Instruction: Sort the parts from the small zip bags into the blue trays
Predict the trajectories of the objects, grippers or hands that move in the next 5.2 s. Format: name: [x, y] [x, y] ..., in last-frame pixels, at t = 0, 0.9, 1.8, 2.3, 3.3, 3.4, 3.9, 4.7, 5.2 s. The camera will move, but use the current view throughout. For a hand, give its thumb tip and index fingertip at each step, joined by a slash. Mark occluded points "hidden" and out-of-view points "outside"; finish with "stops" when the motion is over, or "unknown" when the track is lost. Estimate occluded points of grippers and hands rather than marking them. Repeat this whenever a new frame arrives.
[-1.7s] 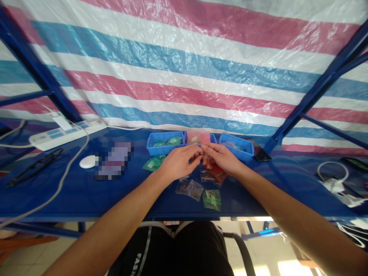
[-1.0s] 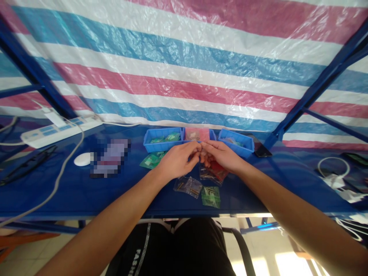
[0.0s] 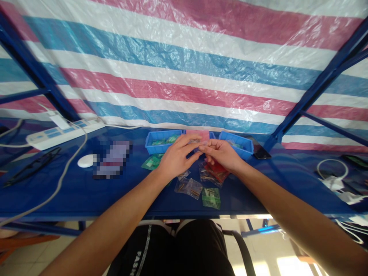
left hand: [200, 153]/[206, 146] [202, 156]/[207, 145] [197, 150]/[201, 141] [196, 152]/[201, 139] [193, 153]/[200, 143] [193, 154]/[201, 143] stops
right hand: [200, 148]/[204, 152] [206, 140]/[211, 149] [202, 147]/[199, 147] [201, 149]/[200, 148] stops

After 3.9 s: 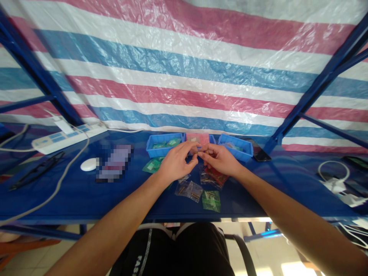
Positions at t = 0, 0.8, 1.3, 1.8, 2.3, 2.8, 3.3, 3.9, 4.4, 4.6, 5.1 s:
small clear zip bag of parts: [200, 149] [199, 149] [199, 149] [199, 150] [200, 152] [199, 158] [201, 150] [201, 149] [198, 147] [199, 146] [201, 144]
left hand: [194, 156]/[201, 147] [196, 155]/[203, 147] [196, 155]/[202, 148] [196, 155]/[202, 150] [196, 157]/[202, 151] [194, 163]/[199, 158] [198, 157]/[208, 149] [198, 154]/[203, 149] [196, 152]/[199, 146] [197, 153]/[200, 147] [197, 154]/[199, 140]
right hand: [199, 155]/[199, 155] [199, 154]/[202, 156] [199, 154]/[202, 157] [199, 156]/[201, 158] [199, 157]/[200, 159] [201, 165]/[203, 168] [202, 151]/[203, 155] [202, 152]/[202, 153] [202, 150]/[200, 148] [202, 150]/[200, 146] [204, 146]/[205, 147]

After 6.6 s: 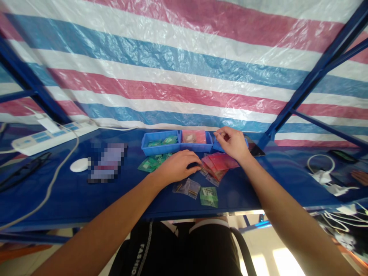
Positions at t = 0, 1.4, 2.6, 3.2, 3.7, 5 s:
small clear zip bag of parts: [202, 171] [198, 147] [196, 145] [195, 149] [197, 150] [198, 153]
left hand: [201, 169]/[203, 166] [195, 152]/[200, 147] [195, 153]/[197, 138] [192, 157]/[198, 141] [195, 158]/[200, 143] [195, 157]/[201, 144]
right hand: [216, 134]/[216, 136] [202, 147]/[201, 142] [198, 154]/[197, 143] [196, 156]/[194, 147] [197, 154]/[194, 149] [197, 154]/[194, 150]

